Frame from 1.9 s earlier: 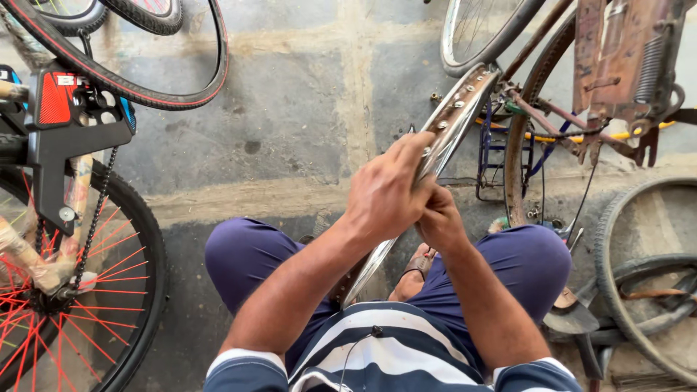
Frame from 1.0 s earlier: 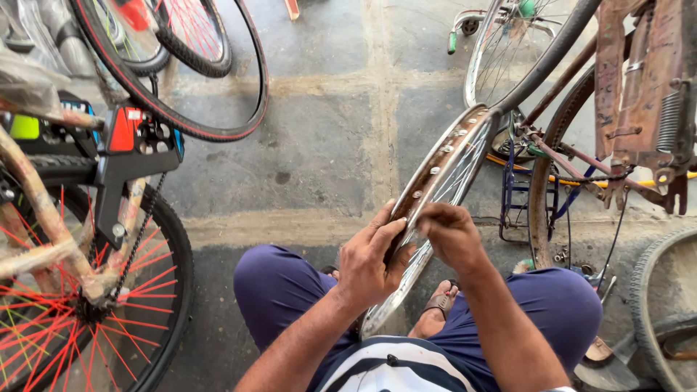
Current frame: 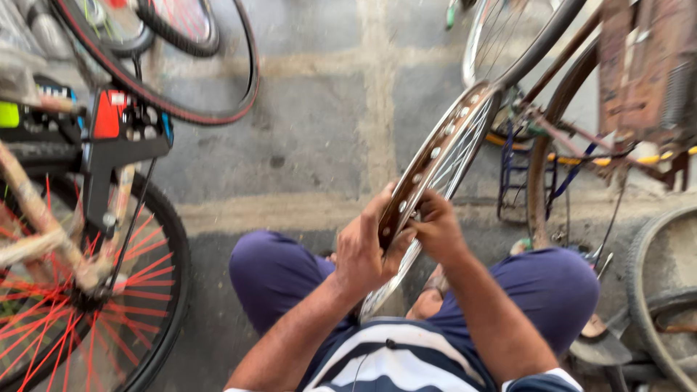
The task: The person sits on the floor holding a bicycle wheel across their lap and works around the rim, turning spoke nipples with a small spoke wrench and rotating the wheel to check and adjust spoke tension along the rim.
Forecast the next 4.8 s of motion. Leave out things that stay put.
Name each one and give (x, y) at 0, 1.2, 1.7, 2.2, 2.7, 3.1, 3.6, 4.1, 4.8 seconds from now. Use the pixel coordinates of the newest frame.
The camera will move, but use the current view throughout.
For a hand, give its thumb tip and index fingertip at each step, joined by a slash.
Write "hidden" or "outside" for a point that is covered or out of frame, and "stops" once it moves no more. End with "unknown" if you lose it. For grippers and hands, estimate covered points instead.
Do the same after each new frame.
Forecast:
rusty spoked wheel without tire: (432, 194) (428, 198) (439, 188) (434, 186) (433, 189) (427, 195) (429, 200) (431, 185) (447, 186)
small metal spoke wrench: (415, 216) hidden (423, 226) (408, 229) (398, 223) (391, 218) (404, 224) hidden hidden
left hand: (413, 233)/(386, 191) (433, 217)/(404, 164) (413, 238)/(402, 209) (406, 248)/(385, 218) (399, 246)/(377, 204) (381, 231)/(349, 192) (393, 239)/(364, 197) outside (425, 263)/(389, 202)
right hand: (405, 218)/(410, 192) (425, 219)/(430, 208) (424, 238)/(429, 220) (404, 234)/(403, 217) (387, 243)/(392, 213) (380, 225)/(381, 208) (388, 228)/(390, 201) (422, 227)/(408, 206) (427, 219)/(423, 207)

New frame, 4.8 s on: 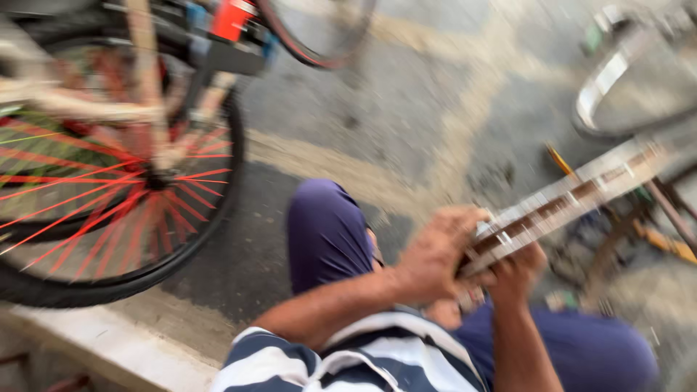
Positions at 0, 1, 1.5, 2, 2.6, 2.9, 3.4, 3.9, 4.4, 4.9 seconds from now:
rusty spoked wheel without tire: (544, 218) (537, 228) (553, 226) (552, 231) (538, 222) (537, 214) (533, 208) (549, 206) (558, 204) (547, 211)
left hand: (491, 284)/(482, 208) (270, 341)/(159, 259) (477, 306)/(466, 237) (469, 302)/(467, 249) (557, 249)/(565, 183) (522, 239)/(539, 204) (484, 256)/(491, 228) (487, 259)/(488, 226) (489, 264)/(492, 231) (482, 261)/(483, 230)
right hand: (497, 241)/(499, 228) (516, 271)/(520, 236) (506, 265)/(501, 239) (506, 266)/(513, 242) (500, 252)/(501, 241) (505, 253)/(508, 239) (505, 235)/(502, 225) (483, 249)/(496, 230) (483, 253)/(492, 234) (478, 247)/(488, 226)

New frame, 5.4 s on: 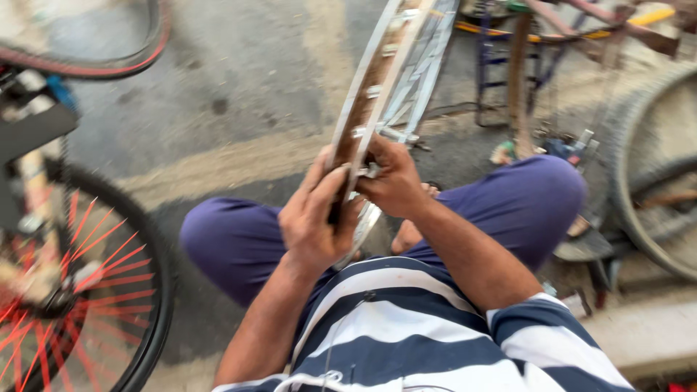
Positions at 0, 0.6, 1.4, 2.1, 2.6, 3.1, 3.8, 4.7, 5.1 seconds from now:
rusty spoked wheel without tire: (390, 114) (381, 94) (395, 98) (385, 113) (396, 99) (381, 103) (386, 88) (393, 93) (389, 101)
small metal spoke wrench: (368, 171) (376, 162) hidden hidden (391, 156) hidden hidden hidden hidden
left hand: (357, 193)/(339, 166) (360, 192)/(336, 164) (369, 197)/(348, 174) (379, 144)/(349, 96) (367, 186)/(351, 155) (361, 198)/(341, 168) (366, 191)/(342, 158) (368, 186)/(320, 136) (358, 182)/(311, 132)
right hand: (353, 179)/(355, 152) (362, 173)/(371, 158) (372, 169)/(373, 139) (390, 160)/(383, 145) (388, 158)/(388, 144) (380, 164)/(379, 145) (377, 171)/(377, 146) (370, 159)/(371, 135) (368, 150)/(365, 122)

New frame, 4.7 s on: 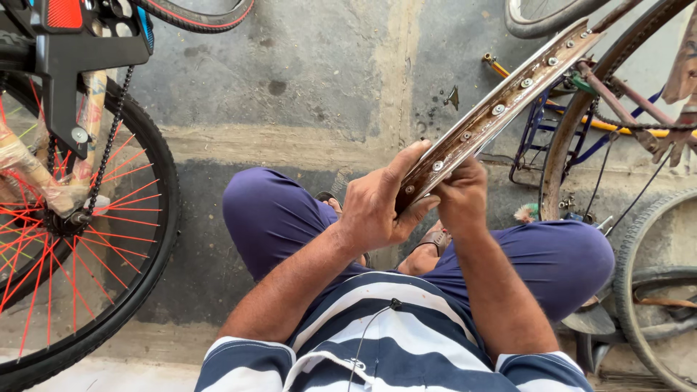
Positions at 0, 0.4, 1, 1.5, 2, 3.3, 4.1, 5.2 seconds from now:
rusty spoked wheel without tire: (485, 125) (475, 131) (469, 139) (475, 150) (483, 144) (495, 127) (477, 147) (481, 124)
small metal spoke wrench: hidden hidden hidden hidden hidden (457, 177) (432, 166) hidden
left hand: (437, 202)/(414, 142) (431, 195)/(411, 135) (431, 198)/(410, 135) (427, 202)/(414, 147) (428, 207)/(414, 153) (435, 186)/(442, 153) (427, 195)/(424, 159) (433, 194)/(429, 159)
right hand: (431, 179)/(440, 157) (428, 171)/(434, 144) (425, 172)/(424, 156) (417, 171)/(416, 151) (427, 186)/(423, 162) (450, 178)/(460, 164) (423, 184)/(433, 160) (434, 176)/(444, 155)

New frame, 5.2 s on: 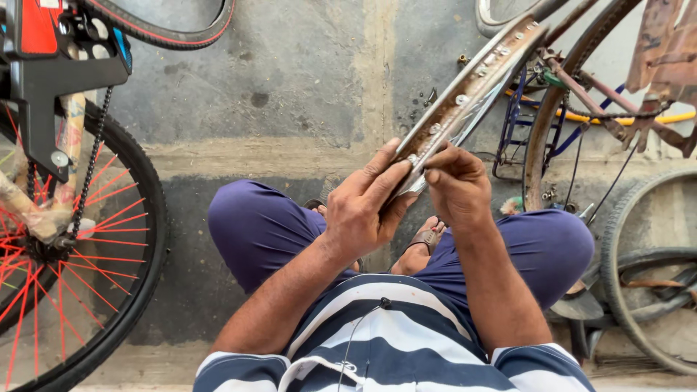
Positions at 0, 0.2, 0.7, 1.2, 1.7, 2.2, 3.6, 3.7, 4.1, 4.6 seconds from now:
rusty spoked wheel without tire: (454, 125) (452, 124) (459, 123) (459, 125) (460, 144) (453, 149) (453, 128) (452, 129) (453, 120) (451, 122)
left hand: (414, 195)/(407, 162) (415, 194)/(406, 164) (417, 197)/(411, 167) (429, 177)/(420, 133) (433, 173)/(437, 137) (408, 197)/(406, 165) (404, 202)/(395, 172) (406, 203)/(395, 174) (405, 202)/(393, 178) (407, 204)/(388, 183)
right hand: (415, 177)/(423, 156) (413, 175)/(423, 144) (429, 175)/(438, 151) (439, 170)/(438, 159) (435, 162)/(440, 149) (402, 178)/(405, 160) (412, 187)/(416, 165) (407, 182)/(413, 166) (417, 182)/(423, 170) (412, 177)/(423, 157)

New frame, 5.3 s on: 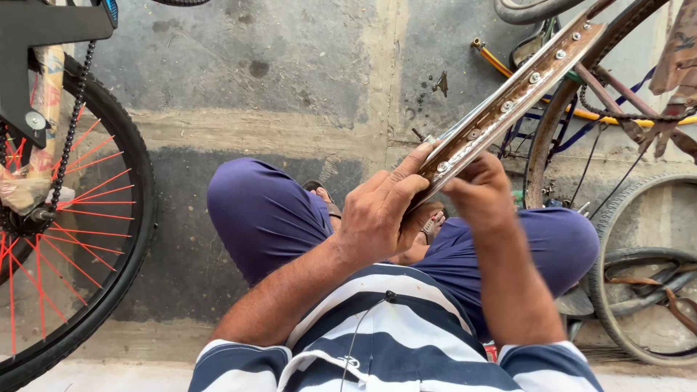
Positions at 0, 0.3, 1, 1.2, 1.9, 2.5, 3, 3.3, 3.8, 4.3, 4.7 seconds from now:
rusty spoked wheel without tire: (495, 122) (497, 124) (497, 120) (488, 120) (482, 139) (494, 130) (475, 128) (477, 130) (486, 133) (483, 131) (482, 127)
small metal spoke wrench: hidden hidden hidden hidden hidden (453, 161) (429, 157) (430, 159) (432, 164) stops
left hand: (440, 205)/(423, 181) (441, 209)/(424, 184) (438, 204)/(424, 182) (431, 196)/(424, 179) (469, 168)/(462, 114) (444, 183)/(446, 150) (427, 185)/(425, 152) (430, 186)/(424, 151) (434, 191)/(429, 158) stops
right hand: (441, 174)/(446, 150) (452, 182)/(457, 151) (430, 171)/(452, 154) (443, 173)/(450, 138) (429, 156)/(434, 135) (450, 179)/(459, 165) (432, 160)/(431, 145) (414, 169)/(421, 141) (424, 173)/(431, 150) (417, 167)/(426, 145) (418, 164)/(426, 144)

